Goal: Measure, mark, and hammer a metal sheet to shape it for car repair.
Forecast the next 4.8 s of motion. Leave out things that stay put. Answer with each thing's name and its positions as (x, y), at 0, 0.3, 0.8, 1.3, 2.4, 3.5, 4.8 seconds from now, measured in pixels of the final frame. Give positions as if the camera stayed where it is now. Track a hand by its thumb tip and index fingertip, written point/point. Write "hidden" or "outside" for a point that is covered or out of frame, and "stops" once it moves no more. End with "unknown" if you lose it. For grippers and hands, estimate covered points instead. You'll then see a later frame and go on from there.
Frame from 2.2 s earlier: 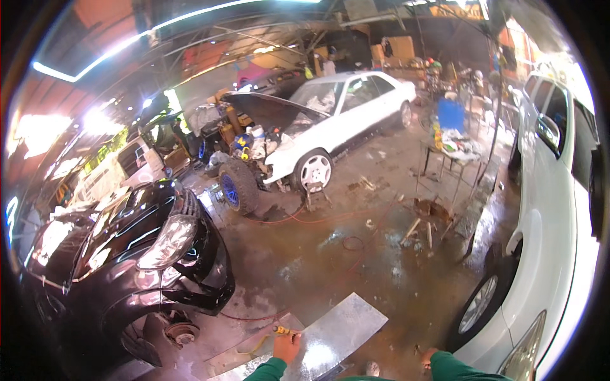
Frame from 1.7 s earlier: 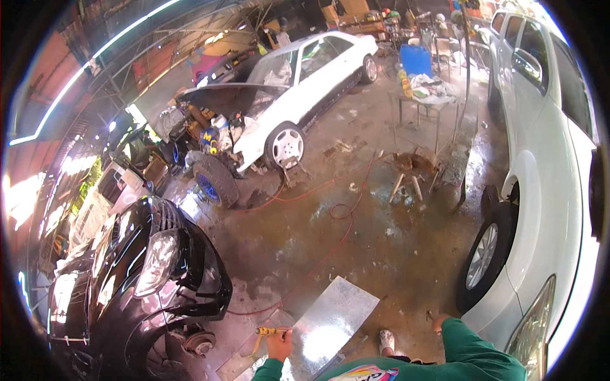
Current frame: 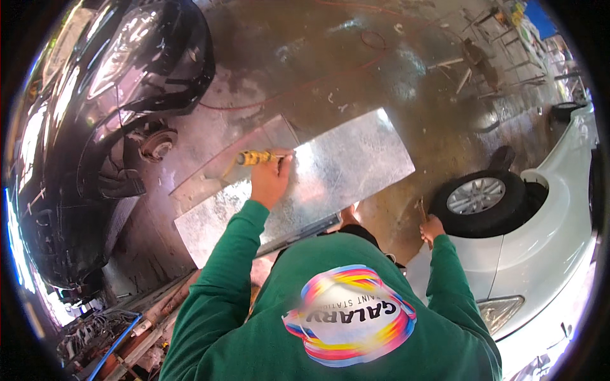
yellow-handled screwdriver: (259, 157) (234, 163) (233, 168) (237, 166) (275, 149) (211, 189) (230, 180)
wooden-handled hammer: (425, 219) (401, 217) (399, 215) (399, 214) (348, 161) (413, 150) (396, 143)
left hand: (291, 157)/(291, 155) (274, 163)/(275, 158) (275, 164)/(275, 158) (277, 163)/(277, 158) (285, 160)/(280, 162) (254, 179)/(255, 176) (275, 167)/(273, 163)
right hand: (423, 227)/(422, 227) (399, 218)/(397, 219) (396, 218)/(396, 218) (395, 219)/(397, 214) (382, 208)/(375, 178) (404, 162)/(406, 161) (387, 156)/(393, 157)

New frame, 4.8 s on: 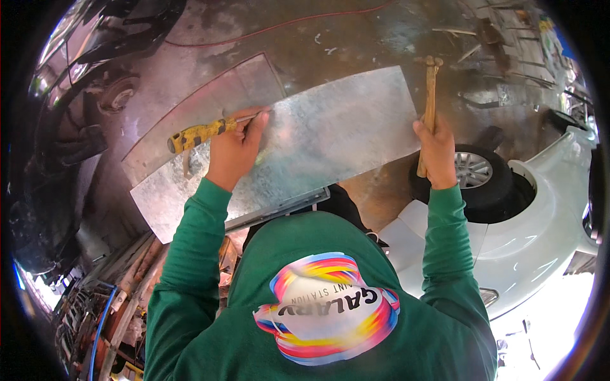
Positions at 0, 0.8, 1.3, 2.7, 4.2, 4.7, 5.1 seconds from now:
yellow-handled screwdriver: (207, 131) (283, 92) (194, 115) (173, 195) (219, 197) (231, 159) (230, 154)
wooden-handled hammer: (429, 110) hidden (496, 127) (429, 101) (457, 115) (466, 178) (474, 178)
left hand: (265, 117)/(264, 111) (285, 110)/(276, 115) (249, 107)/(261, 110) (235, 174)/(249, 166) (272, 179)/(273, 168) (289, 160)/(288, 152) (287, 158)/(286, 151)

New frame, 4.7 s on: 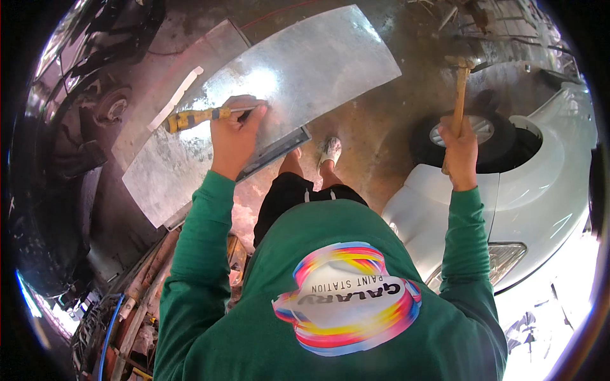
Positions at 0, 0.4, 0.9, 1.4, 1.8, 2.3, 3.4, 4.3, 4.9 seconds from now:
yellow-handled screwdriver: (207, 115) (206, 111) (199, 105) (200, 99) (199, 92) (237, 75) (187, 120) (153, 186) (188, 124)
wooden-handled hammer: (458, 107) (467, 105) (457, 101) (451, 96) (448, 97) (423, 92) (447, 56) (330, 60) (318, 77)
large galvanized metal sheet: (255, 107) (255, 107) (255, 107) (255, 107) (255, 107) (255, 107) (255, 107) (216, 135) (202, 147)
left hand: (264, 109)/(262, 102) (262, 108)/(260, 102) (251, 93)/(249, 90) (253, 90)/(251, 86) (252, 89)/(250, 87) (260, 86)/(255, 86) (236, 105)/(236, 104) (191, 164)/(190, 162) (238, 104)/(237, 99)
right hand: (444, 125)/(446, 121) (452, 125)/(454, 120) (442, 124)/(444, 118) (435, 121)/(438, 116) (431, 122)/(435, 117) (416, 125)/(421, 117) (434, 82)/(436, 79) (335, 94)/(346, 81) (318, 117)/(329, 103)

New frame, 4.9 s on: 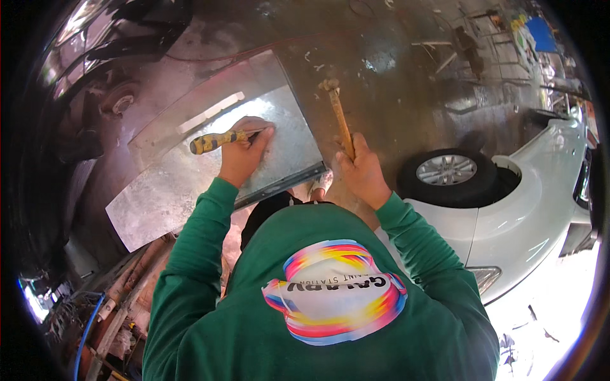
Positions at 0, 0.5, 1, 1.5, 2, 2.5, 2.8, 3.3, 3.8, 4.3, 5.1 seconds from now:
yellow-handled screwdriver: (221, 140) (223, 129) (223, 130) (225, 124) (224, 123) (233, 119) (278, 114) (286, 107) (219, 117) (220, 102) (213, 111)
wooden-handled hammer: (341, 120) (352, 133) (360, 133) (364, 134) (371, 136) (376, 134) (366, 142) (368, 171) (408, 138) (401, 144) (378, 134)
left hand: (271, 131)/(270, 127) (273, 130)/(275, 125) (276, 131)/(277, 126) (275, 128)/(275, 124) (273, 128)/(274, 125) (275, 125)/(274, 122) (290, 127)/(279, 127) (294, 126)/(285, 124) (267, 119)/(267, 117) (266, 102)/(263, 99) (262, 101)/(260, 101)
right hand: (337, 154)/(347, 144) (348, 165)/(356, 157) (357, 164)/(365, 154) (361, 166)/(367, 157) (366, 168)/(371, 156) (372, 166)/(380, 159) (368, 196)/(379, 179) (386, 226)/(393, 204) (402, 180)/(404, 183) (396, 178)/(398, 183) (377, 170)/(385, 176)

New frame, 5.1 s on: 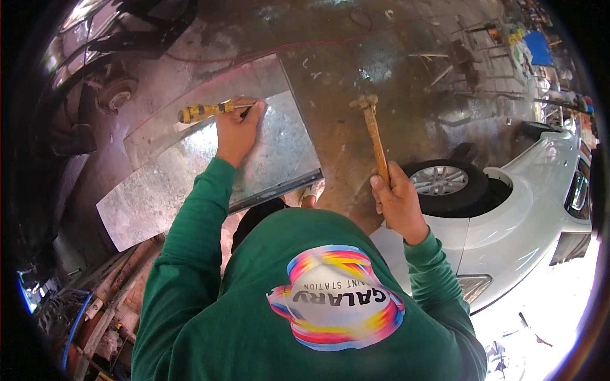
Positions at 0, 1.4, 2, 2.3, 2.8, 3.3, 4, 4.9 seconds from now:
yellow-handled screwdriver: (212, 110) (213, 102) (251, 90) (263, 92) (208, 105) (208, 126) (236, 97) (263, 100)
wooden-handled hammer: (376, 141) (384, 140) (356, 125) hidden (418, 86) (386, 156) (353, 153) (334, 139)
left hand: (261, 103)/(259, 103) (262, 103)/(257, 103) (269, 100)/(260, 108) (273, 105)/(266, 107) (253, 100)/(256, 101) (255, 120)/(255, 118) (270, 102)/(269, 104) (277, 105)/(268, 109)
right hand: (373, 177)/(381, 183) (381, 178)/(386, 182) (373, 173)/(381, 161) (501, 315)/(521, 247) (411, 142)/(407, 149) (382, 188)/(382, 195) (347, 191)/(351, 200) (333, 186)/(348, 185)

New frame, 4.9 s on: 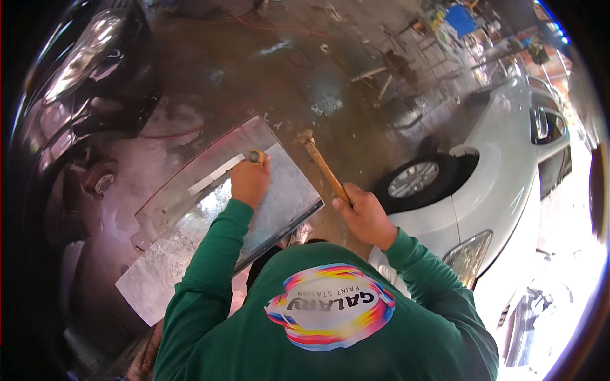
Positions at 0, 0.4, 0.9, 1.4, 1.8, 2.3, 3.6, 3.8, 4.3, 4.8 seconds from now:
yellow-handled screwdriver: (254, 157) (265, 143) (205, 224) (316, 229) (358, 227) (349, 245) (343, 228) (348, 231) (377, 235) (390, 192)
wooden-handled hammer: (325, 169) (327, 160) (367, 184) (340, 201) (380, 201) (368, 224) (352, 207) (357, 209) (386, 218) (390, 167)
large galvanized metal sheet: (219, 231) (219, 231) (219, 231) (219, 231) (211, 232) (211, 225) (205, 241) (204, 238) (209, 241) (209, 241)
narrow metal strip: (215, 174) (215, 174) (215, 174) (215, 174) (215, 174) (215, 174) (215, 174) (215, 174) (217, 171) (339, 227)
left hand: (268, 158)/(260, 164) (274, 154)/(264, 162) (245, 205)/(245, 206) (308, 259)/(293, 256) (202, 232)/(193, 215) (137, 261)/(121, 251) (154, 255)/(137, 242) (184, 223)/(167, 205) (193, 181)/(189, 175) (319, 225)/(312, 222)
right hand: (336, 203)/(346, 199) (356, 195)/(361, 184) (364, 218)/(366, 213) (324, 243)/(326, 220) (356, 233)/(360, 221) (345, 252)/(355, 239) (338, 225)/(342, 220) (343, 229)/(347, 223) (373, 234)/(377, 229) (389, 201)/(382, 182)

